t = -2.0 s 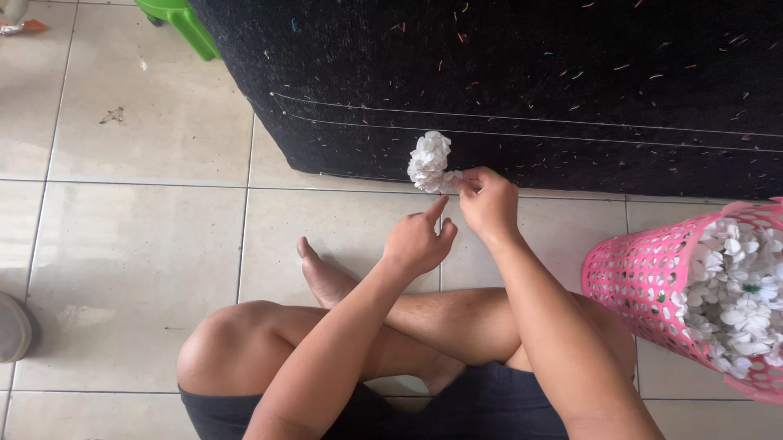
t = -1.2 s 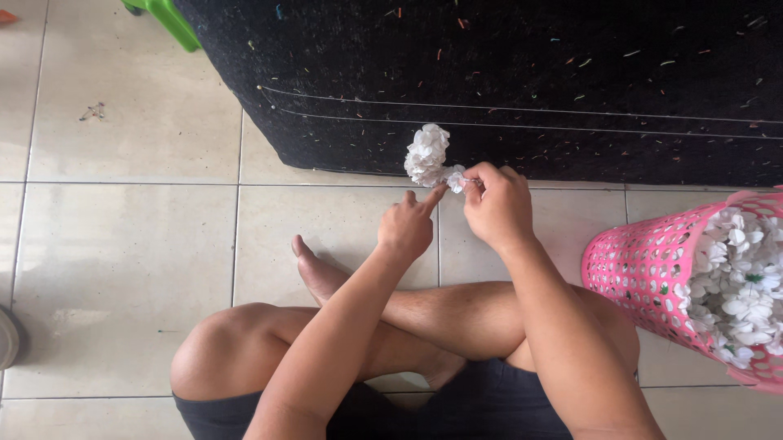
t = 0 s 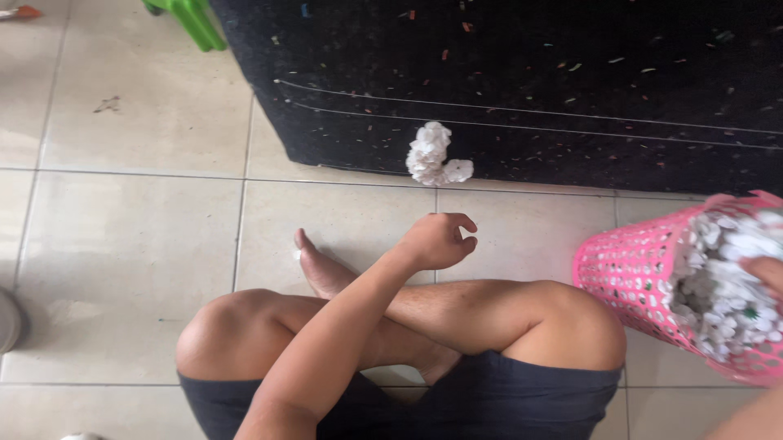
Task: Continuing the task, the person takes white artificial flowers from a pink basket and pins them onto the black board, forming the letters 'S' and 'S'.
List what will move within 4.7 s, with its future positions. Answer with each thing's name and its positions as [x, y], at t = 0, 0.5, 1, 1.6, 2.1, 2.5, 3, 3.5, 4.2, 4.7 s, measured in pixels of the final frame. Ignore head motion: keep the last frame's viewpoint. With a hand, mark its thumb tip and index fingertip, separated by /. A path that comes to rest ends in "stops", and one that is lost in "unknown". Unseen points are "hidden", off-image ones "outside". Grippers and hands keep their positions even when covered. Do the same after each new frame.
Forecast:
white artificial flower: hidden [450, 202] [455, 206] [453, 200] [455, 170] [455, 171] hidden hidden hidden hidden
white artificial flower: hidden hidden hidden hidden [442, 208] [450, 201] [456, 171] [459, 166] [459, 166] hidden
white artificial flower: hidden hidden [429, 225] [432, 210] [426, 206] [427, 202] [425, 202] [443, 217] [462, 214] [459, 186]
left hand: [472, 247]/[474, 241] [465, 210]/[456, 196] [440, 205]/[445, 212] [455, 221]/[451, 209] [445, 228]/[440, 206] [449, 217]/[441, 203] [446, 209]/[430, 202] [456, 229]/[445, 190] [455, 232]/[442, 205] [453, 198]/[459, 203]
right hand: [734, 260]/[721, 266] [453, 245]/[446, 195] [462, 204]/[459, 207] [456, 206]/[456, 204] [459, 172]/[473, 176] [456, 207]/[463, 196] [467, 175]/[465, 174] [439, 213]/[448, 220] [467, 203]/[466, 186] [455, 208]/[457, 182]

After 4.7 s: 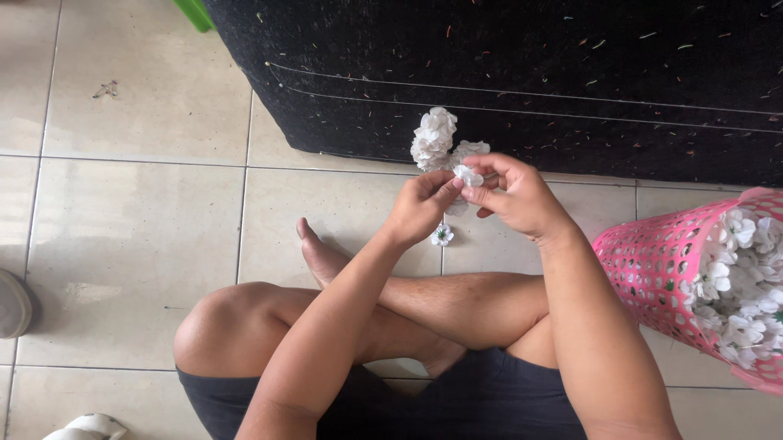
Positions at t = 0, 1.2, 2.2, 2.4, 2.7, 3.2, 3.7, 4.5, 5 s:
white artificial flower: [469, 175] [473, 161] [475, 145] hidden hidden hidden hidden hidden hidden
white artificial flower: [442, 233] [442, 233] [442, 233] [442, 233] [442, 233] [442, 233] [442, 233] [442, 233] [453, 212]
white artificial flower: [463, 178] [463, 178] [463, 178] [463, 178] [463, 178] [463, 178] [463, 178] [458, 187] [483, 148]
white artificial flower: hidden hidden [481, 171] [475, 148] [479, 136] [481, 136] [481, 136] [481, 136] hidden
left hand: [462, 188]/[468, 192] [449, 206]/[465, 177] [470, 222]/[465, 204] [454, 211]/[470, 168] [462, 220]/[459, 189] [462, 206]/[473, 185] [463, 206]/[469, 201] [453, 208]/[447, 186] [433, 256]/[442, 246]
right hand: [463, 199]/[466, 170] [480, 163]/[481, 160] [476, 187]/[477, 169] [478, 159]/[474, 149] [484, 148]/[498, 149] [470, 162]/[475, 160] [473, 151]/[496, 173] [456, 206]/[452, 194] [482, 158]/[481, 154]

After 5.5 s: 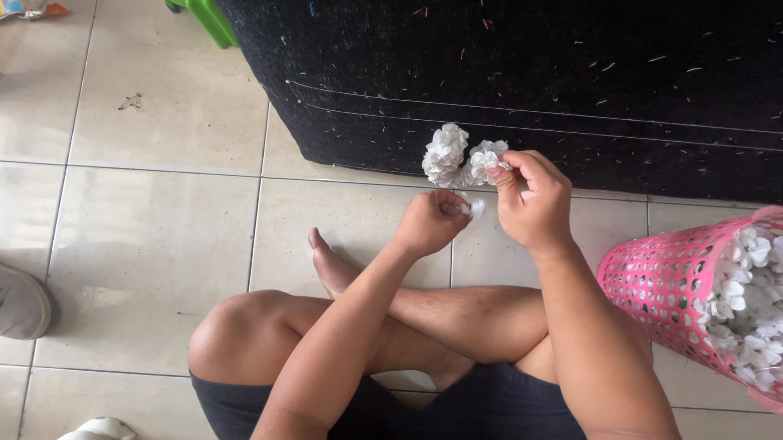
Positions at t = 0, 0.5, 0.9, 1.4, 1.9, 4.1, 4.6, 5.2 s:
white artificial flower: [473, 207] [486, 203] [482, 178] [500, 139] stops
left hand: [467, 229]/[466, 219] [480, 215]/[477, 215] [476, 197]/[477, 173] [476, 209]/[499, 175] [482, 246]/[498, 215] [586, 274]/[578, 250] [516, 287]/[507, 262] [574, 230]/[564, 227]
right hand: [490, 167]/[498, 169] [494, 157]/[505, 162] [491, 178]/[496, 177] [503, 143]/[529, 164] outside outside outside [695, 249]/[699, 220]

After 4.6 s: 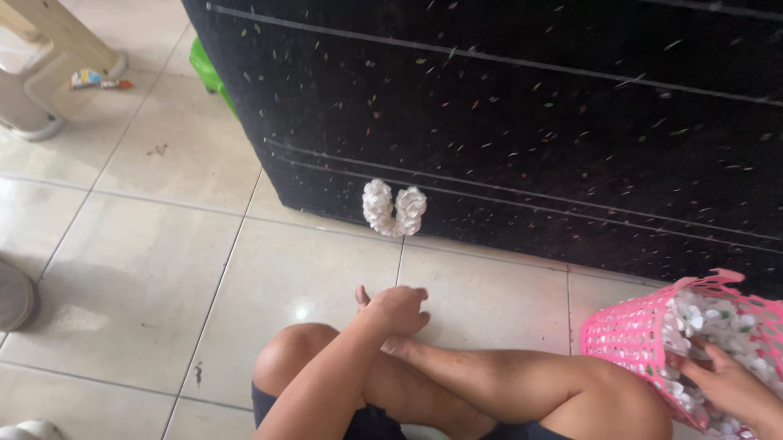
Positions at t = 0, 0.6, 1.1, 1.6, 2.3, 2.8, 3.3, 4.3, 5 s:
white artificial flower: hidden [554, 272] [436, 242] [434, 240] [427, 234] stops
white artificial flower: hidden hidden [427, 269] [432, 260] [425, 255] [440, 258] [444, 232] hidden hidden
white artificial flower: hidden hidden [440, 285] [440, 285] [440, 285] [440, 285] [438, 271] [435, 242] [446, 226]
left hand: [427, 318]/[427, 301] [463, 270]/[466, 272] [435, 258]/[438, 254] [436, 269]/[432, 257] [427, 243]/[428, 255] [440, 271]/[448, 268] [436, 299]/[440, 299] [435, 256]/[436, 255] [447, 276]/[458, 239]
right hand: [667, 366]/[688, 346] [567, 300]/[570, 278] [440, 256]/[449, 250] [444, 247]/[446, 244] [441, 252]/[445, 248] [441, 258]/[447, 257] [443, 240]/[461, 246] [451, 232]/[462, 239] [467, 227]/[482, 244]

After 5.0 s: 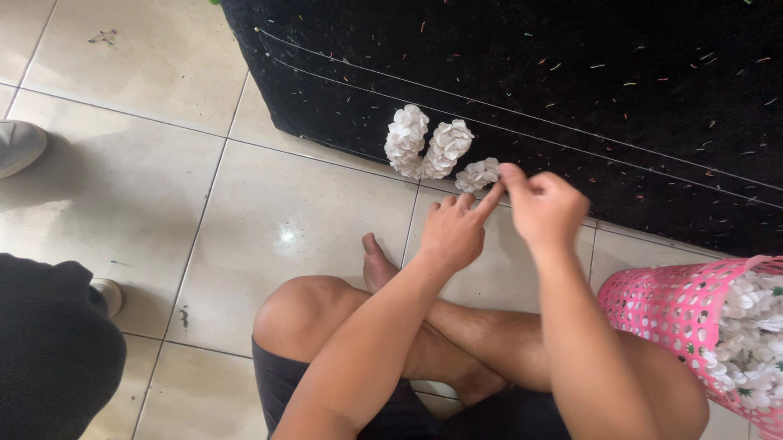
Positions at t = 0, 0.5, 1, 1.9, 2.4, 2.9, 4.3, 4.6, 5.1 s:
white artificial flower: hidden hidden [738, 255] [507, 185] [490, 164] [490, 166] [490, 166] [490, 166] hidden
left hand: [478, 231]/[498, 188] [467, 223]/[494, 174] [520, 230]/[525, 208] [472, 205]/[481, 200] [461, 219]/[463, 201] [467, 199]/[470, 190] [435, 271]/[429, 265] [454, 235]/[456, 231] [484, 242]/[500, 210]
right hand: [514, 174]/[528, 197] [723, 317]/[760, 306] [704, 285]/[726, 257] [501, 202]/[502, 196] [497, 175]/[503, 191] [480, 194]/[487, 187] [494, 192]/[504, 214] [476, 243]/[479, 230] [502, 173]/[507, 169]

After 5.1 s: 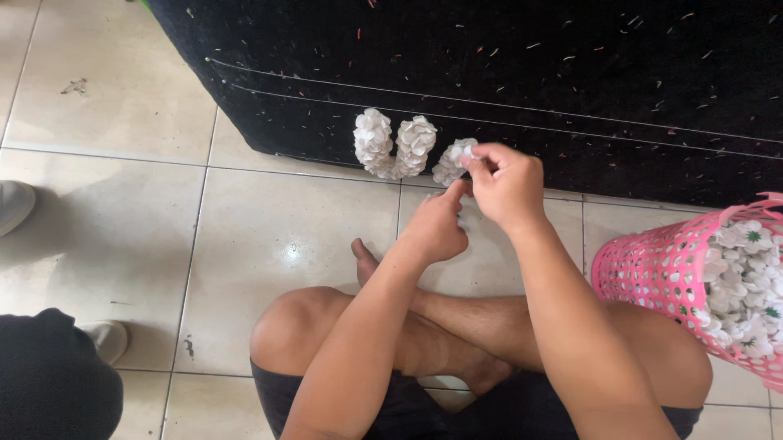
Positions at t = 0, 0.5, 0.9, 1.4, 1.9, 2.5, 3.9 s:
white artificial flower: [434, 210] [434, 210] [434, 210] [434, 210] [434, 210] [434, 210] [469, 165]
left hand: [460, 232]/[472, 198] [448, 193]/[448, 185] [457, 218]/[466, 195] [451, 244]/[455, 241] [461, 231]/[459, 215] [431, 258]/[449, 218] [464, 216]/[470, 194]
right hand: [467, 162]/[471, 157] [468, 153]/[479, 154] [473, 163]/[471, 161] [487, 168]/[499, 174] [462, 155]/[467, 153] [475, 148]/[512, 162] [478, 169]/[494, 188]

